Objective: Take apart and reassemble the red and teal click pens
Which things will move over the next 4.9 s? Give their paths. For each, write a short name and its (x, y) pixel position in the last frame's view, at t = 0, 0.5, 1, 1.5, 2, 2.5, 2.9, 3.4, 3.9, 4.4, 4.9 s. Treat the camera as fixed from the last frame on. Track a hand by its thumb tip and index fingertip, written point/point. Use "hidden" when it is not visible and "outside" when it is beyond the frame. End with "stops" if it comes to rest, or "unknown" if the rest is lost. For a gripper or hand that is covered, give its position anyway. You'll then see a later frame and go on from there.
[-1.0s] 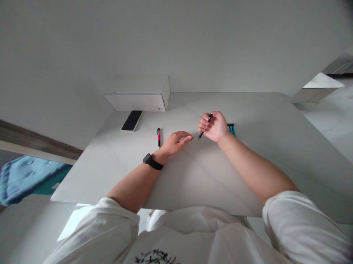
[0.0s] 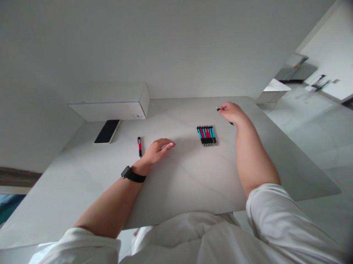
white and black click pen: (225, 117) (219, 135) (216, 134) stops
red click pen barrel: (140, 145) (140, 145) (140, 145) (140, 144) (176, 143) stops
black pen grip section: (140, 153) (140, 153) (140, 154) (141, 155) (168, 143) stops
left hand: (174, 144)/(176, 147) (174, 146)/(176, 147) (166, 139)/(167, 137) (145, 149)/(138, 151) (170, 143)/(170, 142) stops
right hand: (218, 112)/(220, 113) (214, 131)/(215, 129) (213, 130)/(214, 129) (207, 122)/(210, 123) (180, 142)/(177, 141) (182, 143)/(180, 144) (181, 144)/(181, 145) (180, 143)/(180, 142) stops

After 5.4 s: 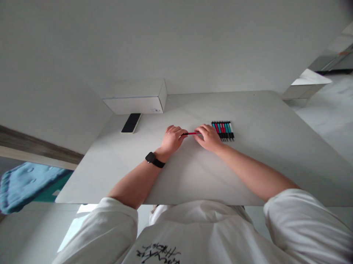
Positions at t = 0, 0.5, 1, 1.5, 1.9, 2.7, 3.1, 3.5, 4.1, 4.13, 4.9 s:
red click pen barrel: (192, 133) (193, 133) (202, 126) (205, 130) (205, 130) (204, 133) (202, 138) stops
thin white ink refill: hidden hidden (191, 132) (189, 128) (190, 128) (189, 128) (193, 129) (193, 133) (192, 130) (192, 130) (197, 123)
right hand: (195, 135)/(195, 133) (196, 133)/(197, 134) (203, 125)/(204, 121) (205, 130)/(202, 126) (204, 130)/(204, 121) (203, 136)/(200, 132) (201, 131)/(198, 127) (197, 133)/(197, 135) (200, 129)/(200, 131) (200, 129)/(200, 131) (208, 118)/(207, 120)

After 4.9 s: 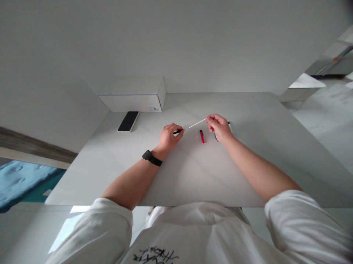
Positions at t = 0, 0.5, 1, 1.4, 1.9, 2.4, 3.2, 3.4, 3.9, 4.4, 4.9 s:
black pen grip section: (178, 131) (177, 131) (178, 132) (178, 131) (176, 129) (177, 129) (186, 127) stops
thin white ink refill: (197, 123) (195, 137) stops
small pen spring: hidden hidden hidden (185, 129) (190, 129) (190, 136) stops
right hand: (207, 118)/(207, 120) (194, 126)/(196, 130) (194, 126)/(196, 129) (187, 129)/(188, 131) (192, 128)/(190, 129) (191, 134)/(190, 135) (191, 126)/(190, 128) (192, 125)/(192, 128) (189, 126)/(190, 131) (189, 126)/(191, 126) (190, 125)/(191, 130)

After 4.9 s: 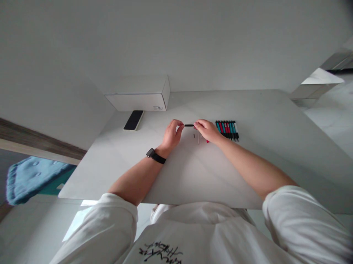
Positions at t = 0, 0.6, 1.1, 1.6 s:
right hand: (194, 123)/(195, 129) (193, 124)/(194, 127) (198, 124)/(195, 124) (200, 121)/(198, 121)

